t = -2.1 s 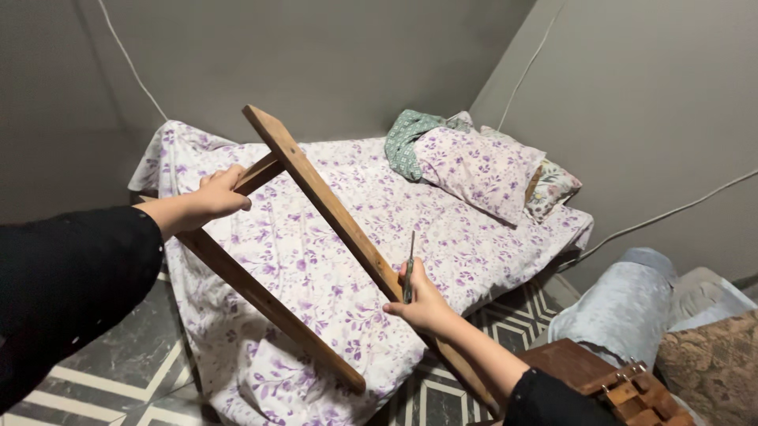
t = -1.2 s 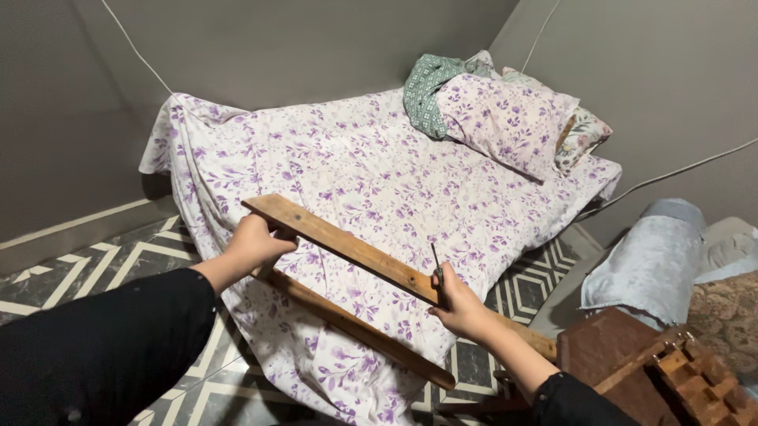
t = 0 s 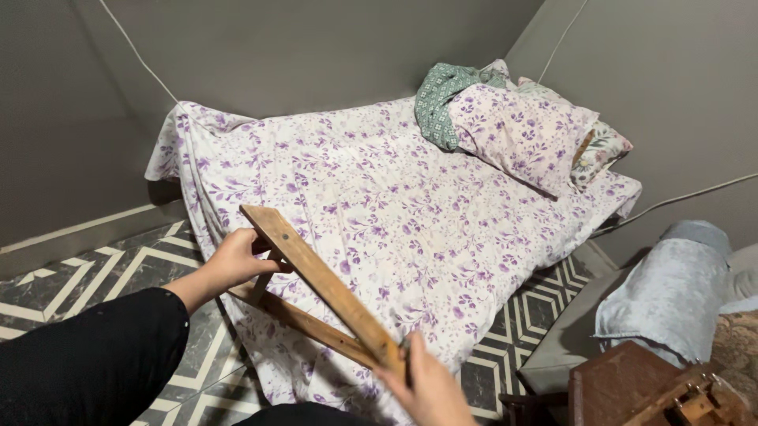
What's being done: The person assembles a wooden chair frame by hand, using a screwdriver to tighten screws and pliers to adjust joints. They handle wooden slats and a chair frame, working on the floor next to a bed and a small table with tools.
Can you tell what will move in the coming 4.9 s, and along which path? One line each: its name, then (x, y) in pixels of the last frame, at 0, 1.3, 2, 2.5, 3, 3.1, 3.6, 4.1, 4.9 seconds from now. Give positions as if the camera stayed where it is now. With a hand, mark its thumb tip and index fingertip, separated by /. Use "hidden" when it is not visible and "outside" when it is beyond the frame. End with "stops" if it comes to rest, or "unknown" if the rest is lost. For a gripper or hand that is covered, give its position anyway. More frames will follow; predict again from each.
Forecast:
wooden frame of two long slats and a crossbar: (343, 305) (371, 271) (331, 302) (352, 305) (361, 339) (355, 356) (278, 268) (287, 219) (306, 166)
small dark-handled screwdriver: (406, 359) (419, 286) (378, 343) (402, 331) outside outside outside (463, 409) (415, 294)
left hand: (285, 270)/(284, 249) (284, 249)/(280, 234) (272, 244)/(258, 221) (368, 306)/(357, 308) (344, 309)/(337, 298) (340, 304)/(342, 295) (255, 237)/(233, 230) (184, 167)/(216, 147) (300, 131)/(317, 146)
right hand: (377, 372)/(404, 358) (401, 307)/(424, 296) (354, 374)/(385, 354) (379, 356)/(396, 334) outside outside outside (455, 416)/(444, 422) (404, 291)/(393, 293)

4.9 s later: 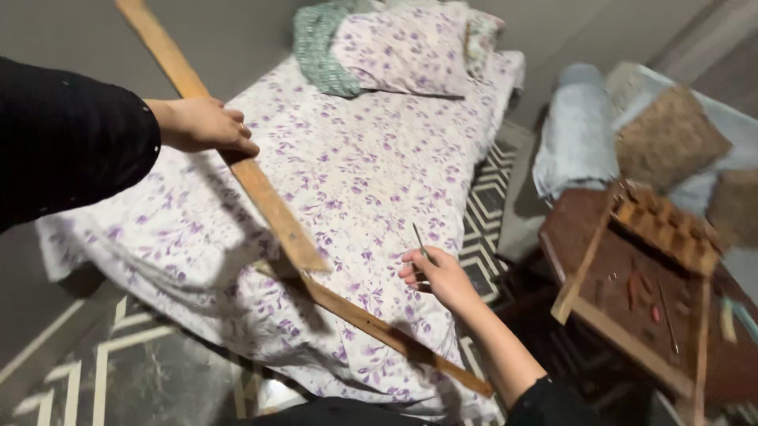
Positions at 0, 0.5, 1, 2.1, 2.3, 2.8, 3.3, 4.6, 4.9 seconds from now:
wooden frame of two long slats and a crossbar: (255, 183) (337, 194) (362, 245) (365, 266) (371, 262) (375, 276) stops
small dark-handled screwdriver: (425, 251) (412, 246) (461, 225) (448, 290) (448, 292) (443, 337) (443, 325) (349, 230) (324, 229)
left hand: (228, 150)/(254, 156) (349, 177)/(361, 185) (376, 251)/(380, 250) (277, 264)/(286, 246) (284, 256)/(288, 237) (306, 246)/(296, 233) (307, 248)/(302, 225) (298, 257)/(245, 215) (302, 255)/(243, 210)
right hand: (415, 254)/(404, 260) (399, 254)/(403, 239) (453, 275)/(457, 213) (433, 307)/(440, 281) (432, 308)/(438, 281) (425, 344)/(438, 319) (423, 334)/(437, 308) (350, 230)/(345, 240) (325, 231)/(322, 229)

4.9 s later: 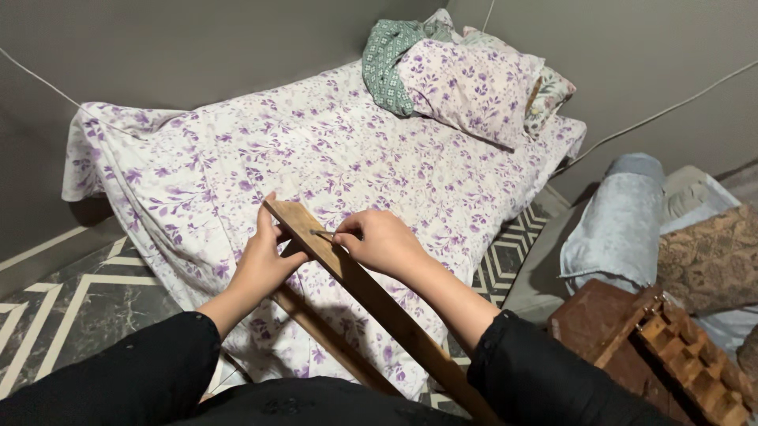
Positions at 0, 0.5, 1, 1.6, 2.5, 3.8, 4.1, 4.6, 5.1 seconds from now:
wooden frame of two long slats and a crossbar: (370, 296) (374, 295) (374, 297) (371, 295) (380, 287) (384, 279) (385, 279) (384, 279) (374, 280)
small dark-handled screwdriver: (338, 237) (330, 228) (319, 229) (325, 235) (338, 227) (368, 211) (362, 209) (349, 212) (327, 213)
left hand: (308, 254)/(268, 192) (310, 253)/(281, 201) (309, 250)/(278, 222) (308, 251)/(276, 220) (326, 256)/(293, 211) (329, 240)/(315, 217) (329, 241)/(316, 216) (327, 240)/(312, 219) (313, 242)/(289, 221)
right hand: (338, 239)/(336, 235) (343, 234)/(342, 231) (331, 235)/(340, 231) (325, 234)/(328, 245) (346, 227)/(347, 229) (354, 213)/(362, 215) (347, 214)/(357, 211) (346, 216)/(352, 210) (336, 212)/(334, 209)

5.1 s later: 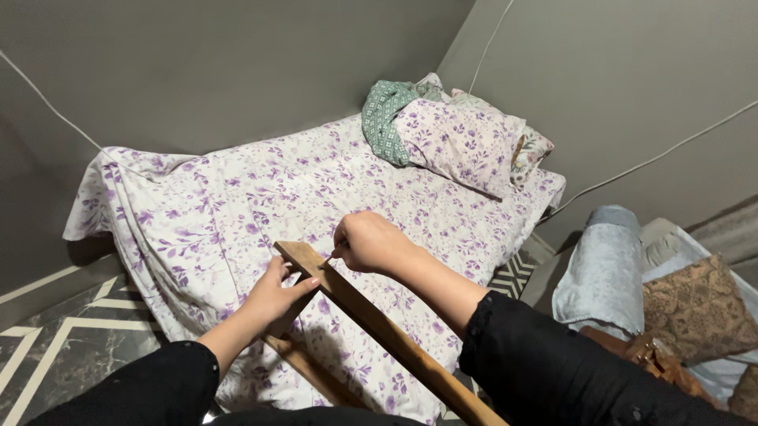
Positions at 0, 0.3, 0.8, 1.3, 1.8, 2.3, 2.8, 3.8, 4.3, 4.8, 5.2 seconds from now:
wooden frame of two long slats and a crossbar: (373, 319) (377, 321) (392, 321) (390, 313) (383, 307) (384, 297) (379, 300) (392, 303) stops
left hand: (316, 281)/(293, 260) (318, 269)/(309, 228) (320, 257)/(324, 258) (320, 298)/(325, 255) (313, 297)/(308, 261) (313, 289)/(308, 258) (316, 293)/(308, 260) (307, 300)/(315, 269) stops
right hand: (342, 254)/(340, 251) (335, 253)/(335, 247) (336, 253)/(337, 249) (330, 259)/(341, 254) (327, 266)/(338, 261) (329, 257)/(336, 256) (335, 260)/(343, 269) (342, 265)/(340, 262) stops

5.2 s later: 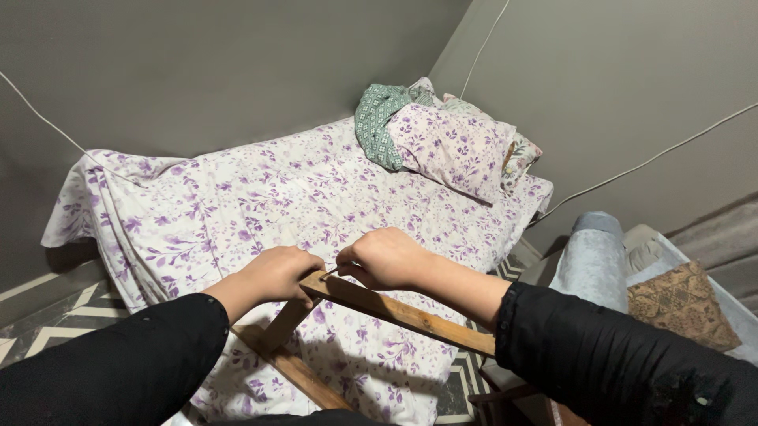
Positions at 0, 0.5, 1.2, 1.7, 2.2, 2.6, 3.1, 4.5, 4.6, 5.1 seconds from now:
wooden frame of two long slats and a crossbar: (397, 312) (397, 313) (396, 316) (394, 308) (397, 304) (385, 311) (396, 306) (395, 304) (390, 298) (404, 324)
small dark-handled screwdriver: (339, 269) (338, 269) (333, 269) (331, 270) (338, 271) (349, 278) (342, 272) (367, 284) (401, 312) (491, 409)
right hand: (349, 274)/(344, 270) (347, 272)/(343, 269) (338, 272)/(343, 271) (338, 267)/(344, 265) (338, 273)/(344, 269) (344, 283)/(346, 277) (341, 279)/(343, 271) (372, 278)/(362, 298) (405, 304)/(390, 313) (478, 408)/(473, 411)

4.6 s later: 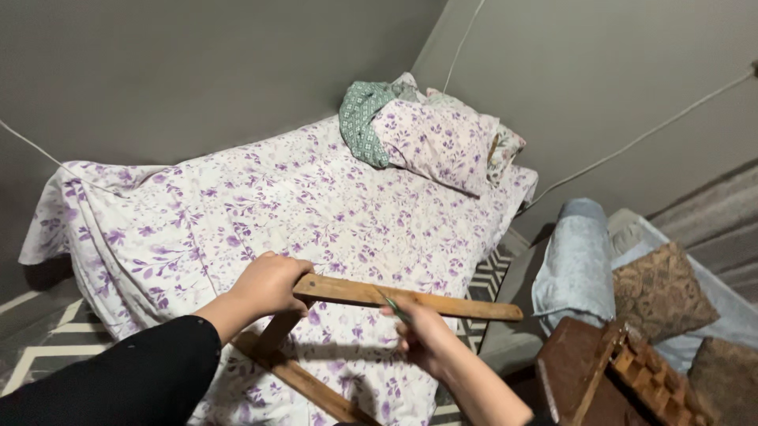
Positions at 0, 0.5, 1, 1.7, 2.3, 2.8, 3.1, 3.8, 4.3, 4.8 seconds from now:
wooden frame of two long slats and a crossbar: (385, 298) (401, 322) (401, 326) (393, 367) (387, 352) (384, 356) (389, 356) (394, 350) (405, 350) (408, 341)
small dark-handled screwdriver: (397, 310) (492, 395) (465, 347) (459, 412) (469, 407) (468, 401) (473, 401) (470, 385) (470, 387) (502, 416)
left hand: (304, 317)/(306, 283) (302, 314)/(309, 282) (306, 315)/(301, 278) (296, 308)/(322, 240) (293, 306)/(289, 298) (289, 314)/(278, 308) (283, 318)/(268, 313) (289, 330)/(272, 323) (286, 356)/(272, 333) (364, 351)/(379, 303)
right hand: (400, 302)/(386, 313) (479, 396)/(475, 400) (449, 370)/(458, 336) outside/(453, 399) (436, 419)/(454, 394) (441, 420)/(455, 391) (447, 422)/(458, 387) (449, 403)/(457, 374) (461, 408)/(459, 369) outside/(492, 383)

